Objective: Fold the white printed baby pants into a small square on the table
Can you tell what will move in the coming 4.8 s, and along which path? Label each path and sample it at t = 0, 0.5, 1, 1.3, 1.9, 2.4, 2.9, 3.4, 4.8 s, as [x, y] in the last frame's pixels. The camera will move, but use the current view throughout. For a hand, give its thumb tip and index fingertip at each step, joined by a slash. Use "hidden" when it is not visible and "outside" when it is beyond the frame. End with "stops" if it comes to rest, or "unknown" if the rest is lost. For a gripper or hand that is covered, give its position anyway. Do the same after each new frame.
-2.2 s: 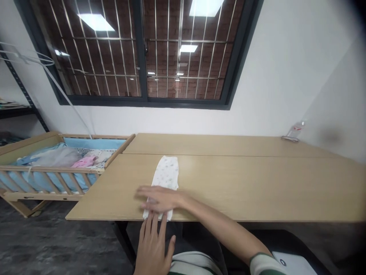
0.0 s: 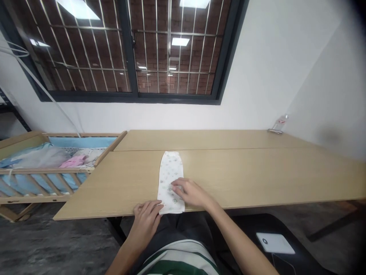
white printed baby pants: [171, 182] [172, 186] [175, 192] [174, 185] [174, 178] [173, 177] [173, 177] [172, 178] [171, 175]
left hand: [158, 211]/[165, 207] [159, 215]/[165, 212] [160, 221]/[164, 218] [161, 198]/[160, 202] [167, 177]/[165, 174] [183, 206]/[176, 193] [183, 206]/[178, 190] [163, 190]/[165, 189] [173, 176]/[167, 165]
right hand: [174, 187]/[170, 185] [187, 216]/[176, 205] [191, 211]/[186, 214] [185, 188]/[185, 189] [176, 163]/[177, 160] [159, 192]/[152, 184] [164, 169]/[163, 160] [178, 191]/[175, 177] [171, 177]/[170, 165]

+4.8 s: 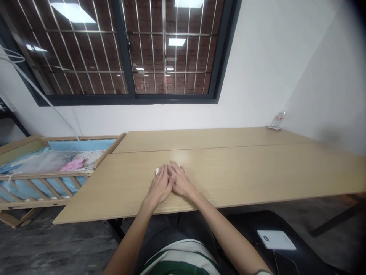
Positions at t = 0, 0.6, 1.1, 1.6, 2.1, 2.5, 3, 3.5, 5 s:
white printed baby pants: [169, 176] [169, 176] [171, 173] [167, 180] [167, 178] [167, 178] [167, 180] [156, 202] [116, 249]
left hand: [172, 177]/[166, 166] [170, 185]/[163, 172] [160, 177]/[164, 173] [161, 183]/[156, 178] [176, 198]/[170, 187] [176, 198]/[170, 185] [162, 182]/[157, 183] [152, 200]/[149, 204] [111, 245]/[106, 253]
right hand: [170, 178]/[168, 166] [172, 181]/[176, 165] [179, 175]/[173, 169] [168, 165]/[171, 159] [162, 186]/[155, 179] [168, 178]/[163, 172] [171, 173]/[170, 163] [161, 195]/[160, 189] [119, 259]/[121, 239]

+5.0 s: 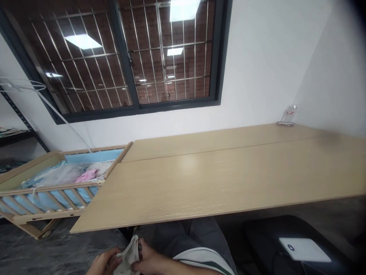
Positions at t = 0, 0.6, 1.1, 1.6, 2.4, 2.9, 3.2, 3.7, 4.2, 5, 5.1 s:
white printed baby pants: [128, 258] [96, 260] [146, 203] [174, 200] [178, 187] [176, 187] [177, 187] [176, 186] [164, 192] [160, 194] [160, 194]
right hand: [132, 270]/[133, 249] [131, 253]/[121, 249] [179, 176]/[173, 171] [191, 168]/[187, 167] [188, 165]/[184, 164] unknown

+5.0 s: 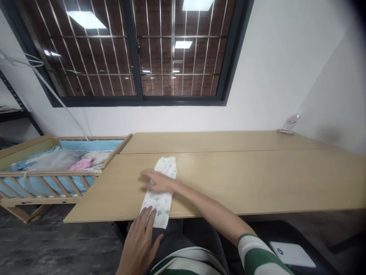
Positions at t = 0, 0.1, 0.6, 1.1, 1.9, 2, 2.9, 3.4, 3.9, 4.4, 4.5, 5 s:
white printed baby pants: [160, 192] [160, 192] [159, 191] [170, 188] [175, 186] [177, 192] [178, 178] stops
left hand: [156, 229]/[156, 212] [155, 228]/[159, 211] [144, 231]/[160, 212] [159, 223]/[170, 209] [159, 220]/[171, 214] [160, 223]/[173, 220] [172, 160]/[169, 160] [183, 193]/[177, 183] [191, 206]/[182, 192] [181, 201]/[177, 190] [173, 197]/[174, 191] [170, 186]/[171, 187]
right hand: [144, 185]/[140, 175] [142, 205]/[135, 191] [159, 171]/[159, 164] [169, 165]/[165, 161] [187, 223]/[179, 209] [193, 220]/[183, 216] [185, 166]/[186, 161] [179, 173]/[177, 162] [171, 183]/[166, 175] [174, 169]/[172, 160] [177, 167]/[175, 159] [188, 198]/[181, 182]

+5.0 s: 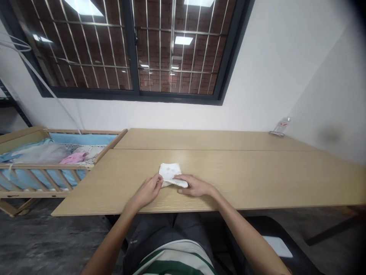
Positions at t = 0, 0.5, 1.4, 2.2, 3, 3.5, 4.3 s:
left hand: [162, 181]/[164, 182] [164, 171]/[162, 172] [175, 176]/[169, 164] [167, 178]/[168, 168] [160, 181]/[156, 178] [176, 197]/[169, 186] [177, 197]/[170, 183]
right hand: [180, 193]/[174, 177] [180, 169]/[181, 166] [173, 176]/[174, 164] [180, 178]/[175, 166] [167, 167]/[170, 162] [161, 185]/[153, 177] [165, 173]/[161, 165]

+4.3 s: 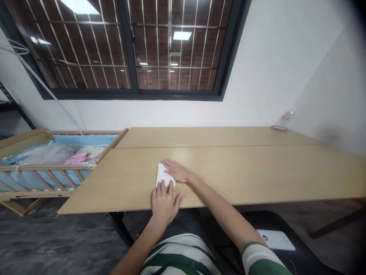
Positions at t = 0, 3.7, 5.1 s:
left hand: [179, 193]/[172, 180] [144, 147]/[143, 146] [193, 178]/[187, 174]
right hand: [166, 170]/[162, 163] [188, 146]/[186, 142] unknown

